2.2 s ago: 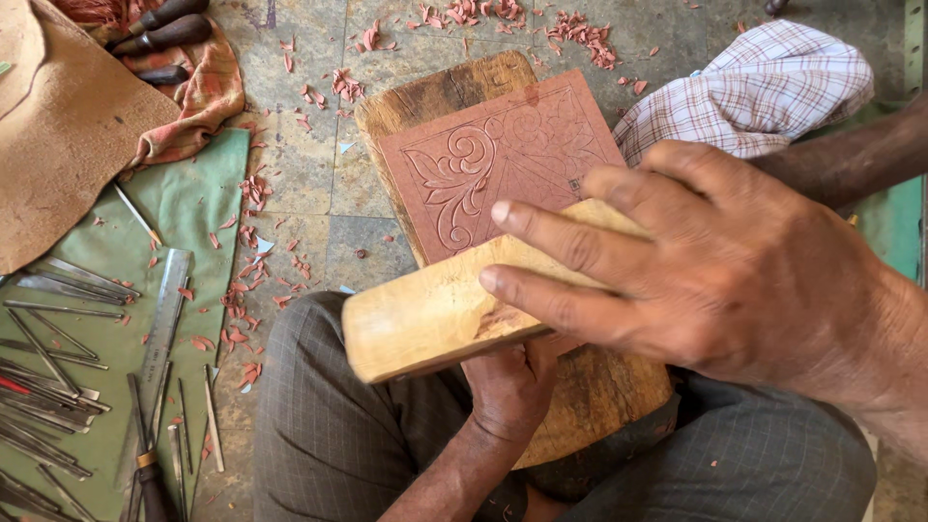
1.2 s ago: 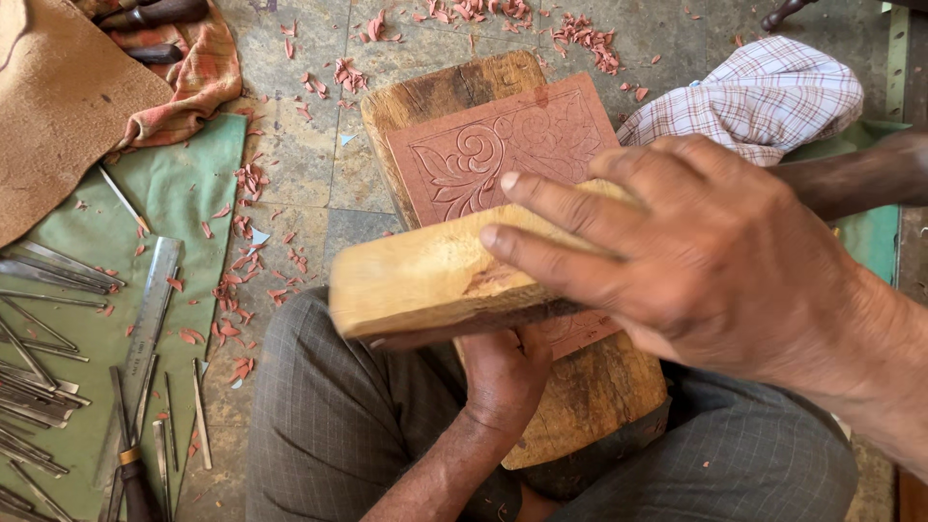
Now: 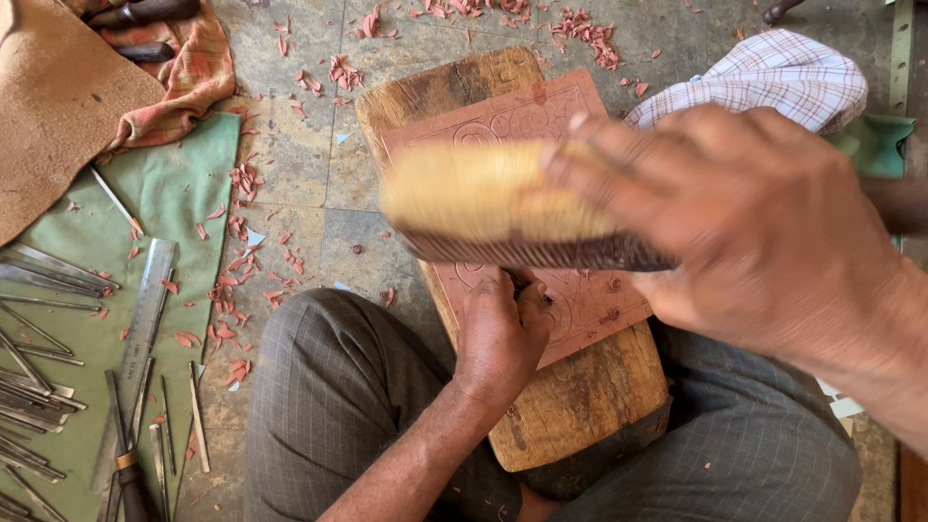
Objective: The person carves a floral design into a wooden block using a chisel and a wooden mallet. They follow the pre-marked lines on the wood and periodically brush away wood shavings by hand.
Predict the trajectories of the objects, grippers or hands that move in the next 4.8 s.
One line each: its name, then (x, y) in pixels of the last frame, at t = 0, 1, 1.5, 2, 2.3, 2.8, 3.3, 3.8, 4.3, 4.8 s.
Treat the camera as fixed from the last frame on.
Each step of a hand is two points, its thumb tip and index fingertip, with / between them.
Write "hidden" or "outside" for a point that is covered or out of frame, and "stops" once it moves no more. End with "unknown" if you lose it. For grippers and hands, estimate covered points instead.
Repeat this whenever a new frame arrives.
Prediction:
two-tone wooden mallet: (558, 203) (589, 190) (620, 156) (653, 160) (674, 151) (686, 184) (722, 177) (751, 160) (737, 209) (748, 244)
thin metal carving chisel: (522, 281) (530, 266) (539, 252) (550, 255) (556, 252) (564, 257) (572, 258) (574, 260) (580, 264) (589, 270)
left hand: (530, 293)/(526, 288) (543, 282)/(533, 280) (553, 278)/(538, 264) (559, 281)/(547, 274) (559, 281)/(550, 271) (570, 284)/(560, 270) (575, 291)/(565, 276) (577, 293)/(567, 274) (577, 297)/(569, 279) (581, 300)/(578, 284)
right hand: (630, 256)/(557, 168) (664, 252)/(604, 146) (671, 235)/(646, 115) (696, 244)/(679, 121) (694, 243)/(683, 122) (698, 265)/(702, 143) (713, 252)/(744, 128) (723, 265)/(759, 132) (722, 292)/(757, 174) (728, 312)/(782, 198)

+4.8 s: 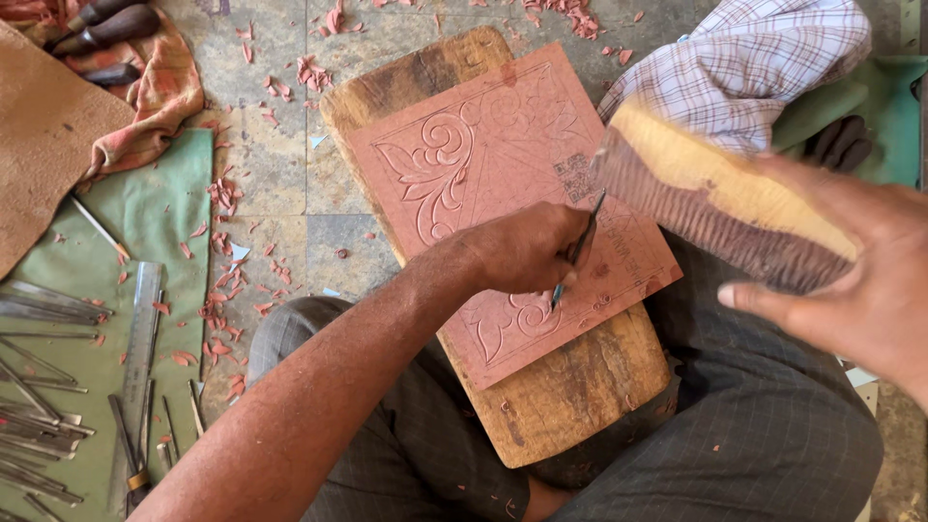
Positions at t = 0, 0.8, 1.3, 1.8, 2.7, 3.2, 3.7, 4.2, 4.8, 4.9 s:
two-tone wooden mallet: (740, 206) (798, 223) (802, 271) (753, 322) (781, 373) (807, 393) (770, 350) (727, 302) (709, 282) (754, 266)
thin metal carving chisel: (579, 249) (594, 263) (598, 273) (594, 292) (599, 275) (601, 266) (598, 275) (601, 263) (585, 246) (587, 241)
left hand: (573, 280)/(569, 265) (572, 285)/(580, 274) (573, 293)/(593, 285) (562, 295)/(585, 295) (568, 241)/(575, 243) (557, 270)/(567, 272) (550, 268)/(568, 276) (552, 263)/(562, 270) (543, 260)/(559, 255) (541, 257)/(556, 253)
right hand: (724, 281)/(772, 152) (731, 319)/(807, 223) (731, 349)/(818, 260) (711, 390)/(796, 311) (726, 428)/(790, 373) (759, 420)/(787, 402) (688, 405)/(773, 332) (676, 374)/(793, 295) (671, 354)/(780, 268) (673, 345)/(787, 266)

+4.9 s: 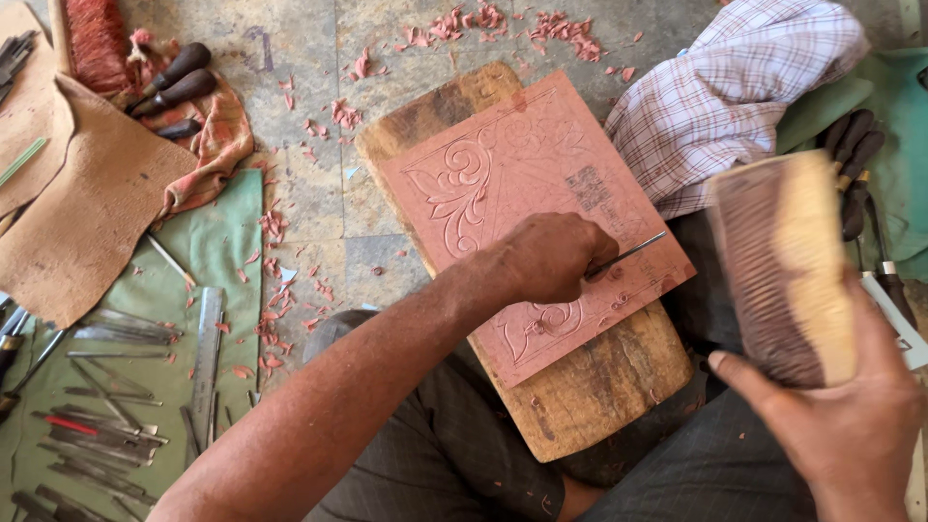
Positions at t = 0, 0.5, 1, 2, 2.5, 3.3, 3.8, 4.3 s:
two-tone wooden mallet: (786, 276) (747, 250) (713, 216) (675, 191) (924, 374) outside outside outside
thin metal carving chisel: (615, 260) (604, 250) (592, 238) (559, 247) (540, 330) hidden hidden (523, 236)
left hand: (570, 278)/(585, 273) (572, 276)/(583, 266) (568, 273)/(573, 261) (550, 285)/(553, 267) (539, 356)/(527, 330) (646, 329)/(630, 296) (601, 402)/(591, 390) (534, 272)/(530, 264)
right hand: (709, 359)/(822, 273) (718, 335)/(796, 222) (707, 303)/(766, 177) (696, 303)/(716, 160) (883, 444)/(890, 318) outside outside outside/(892, 370)

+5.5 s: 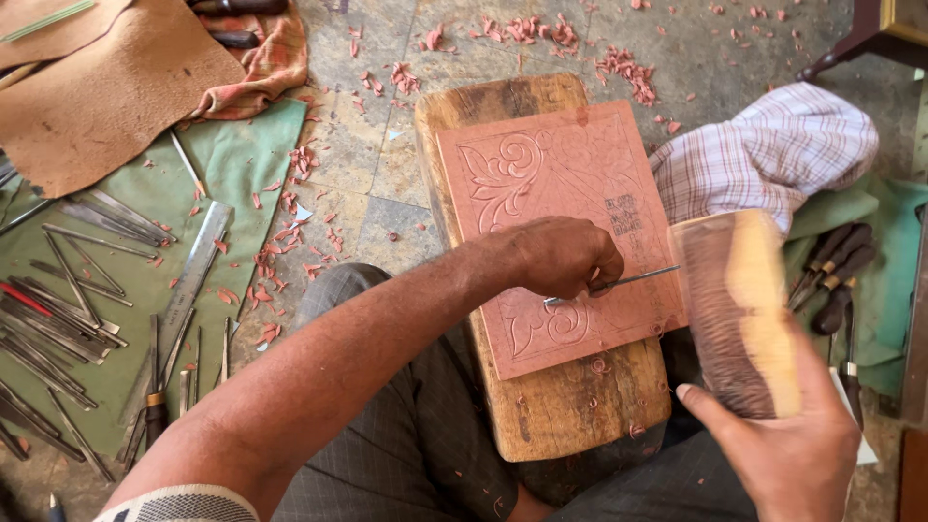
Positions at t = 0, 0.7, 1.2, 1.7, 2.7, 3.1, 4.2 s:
two-tone wooden mallet: (740, 319) (761, 285) (745, 270) (728, 251) (728, 173) (676, 195) (623, 162)
thin metal carving chisel: (612, 284) (608, 269) (602, 265) (600, 258) (581, 245) (565, 246) (537, 251)
left hand: (575, 284)/(587, 292) (576, 280)/(585, 279) (571, 277)/(585, 273) (565, 276)/(576, 273) (549, 277)/(559, 272) (540, 277)/(545, 275) (531, 277)/(535, 272)
right hand: (696, 382)/(783, 319) (708, 364)/(796, 287) (711, 350)/(792, 261) (709, 328)/(785, 234) (701, 288)/(760, 166) (689, 281)/(729, 158) (652, 250)/(654, 135)

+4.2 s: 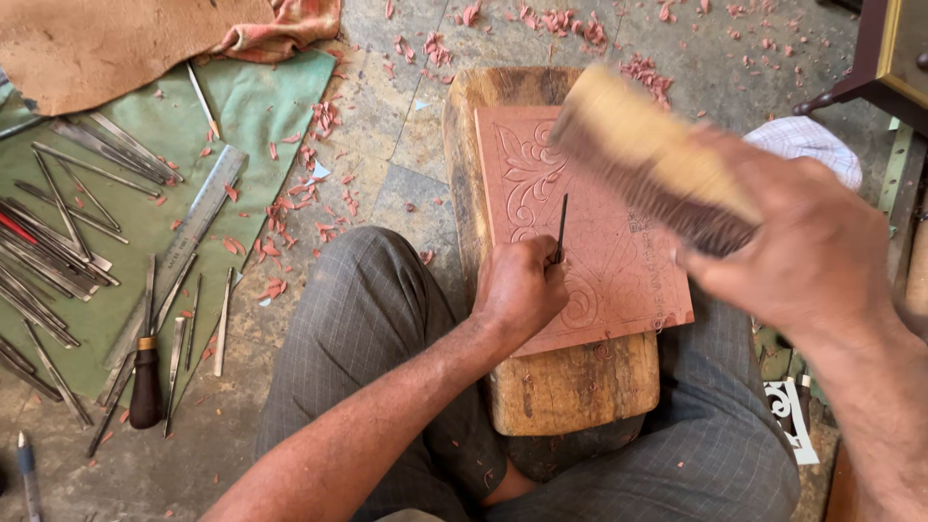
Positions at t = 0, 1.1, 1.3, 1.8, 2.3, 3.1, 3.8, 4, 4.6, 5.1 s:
two-tone wooden mallet: (667, 167) (613, 189) (593, 209) (789, 303) (779, 428) (772, 518) (737, 521) (747, 521) stops
thin metal carving chisel: (560, 242) (532, 263) (532, 272) (525, 359) (491, 237) (451, 94) (348, 138) (366, 156) (429, 217) (490, 277)
pink panel with floral carving: (583, 228) (583, 228) (583, 228) (583, 228) (583, 228) (542, 221) (522, 244) (543, 261) stops
worn wooden base board: (555, 251) (555, 251) (555, 251) (555, 251) (555, 251) (524, 257) (508, 275) (523, 289) stops
left hand: (551, 267)/(554, 262) (542, 279)/(540, 282) (541, 286)/(536, 290) (542, 377)/(526, 382) (529, 433)/(533, 408) (463, 86)/(456, 92) (358, 154)/(354, 164) (421, 199)/(420, 193) (566, 478)/(565, 453) (503, 298)/(488, 309)
right hand: (678, 252)/(703, 145) (634, 273)/(625, 162) (632, 290)/(610, 187) (727, 386)/(845, 286) (909, 508)/(902, 464) outside/(787, 477) (792, 514)/(757, 469) (787, 508)/(745, 468) (797, 494)/(763, 454) (799, 508)/(765, 452)

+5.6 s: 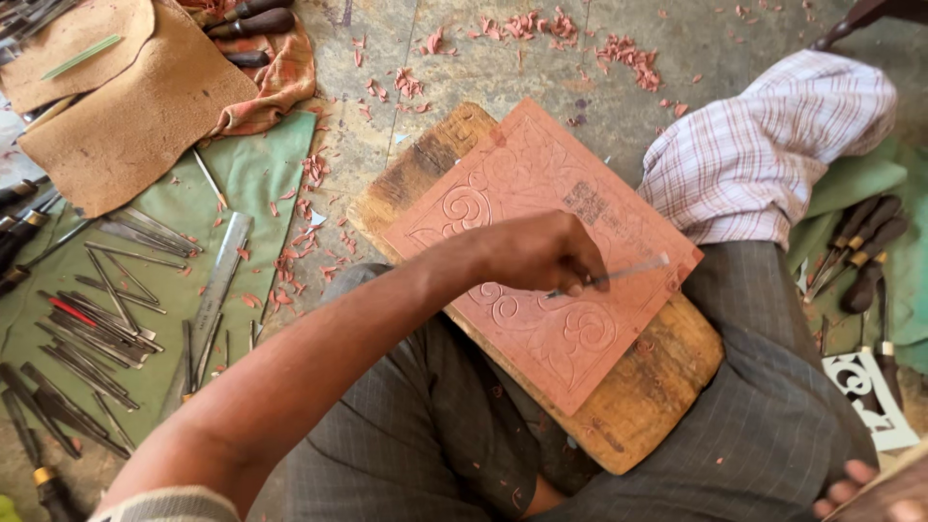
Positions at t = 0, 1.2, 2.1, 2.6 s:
two-tone wooden mallet: (892, 496) (738, 363) (781, 331) (751, 287)
thin metal carving chisel: (609, 276) (617, 310) (620, 284) (602, 265)
left hand: (579, 293)/(607, 289) (579, 313)/(592, 316) (574, 289)/(591, 293) (560, 277)/(579, 280)
right hand: (923, 513)/(875, 426) (656, 421)/(795, 369) (683, 402)/(795, 332) (689, 370)/(798, 285)

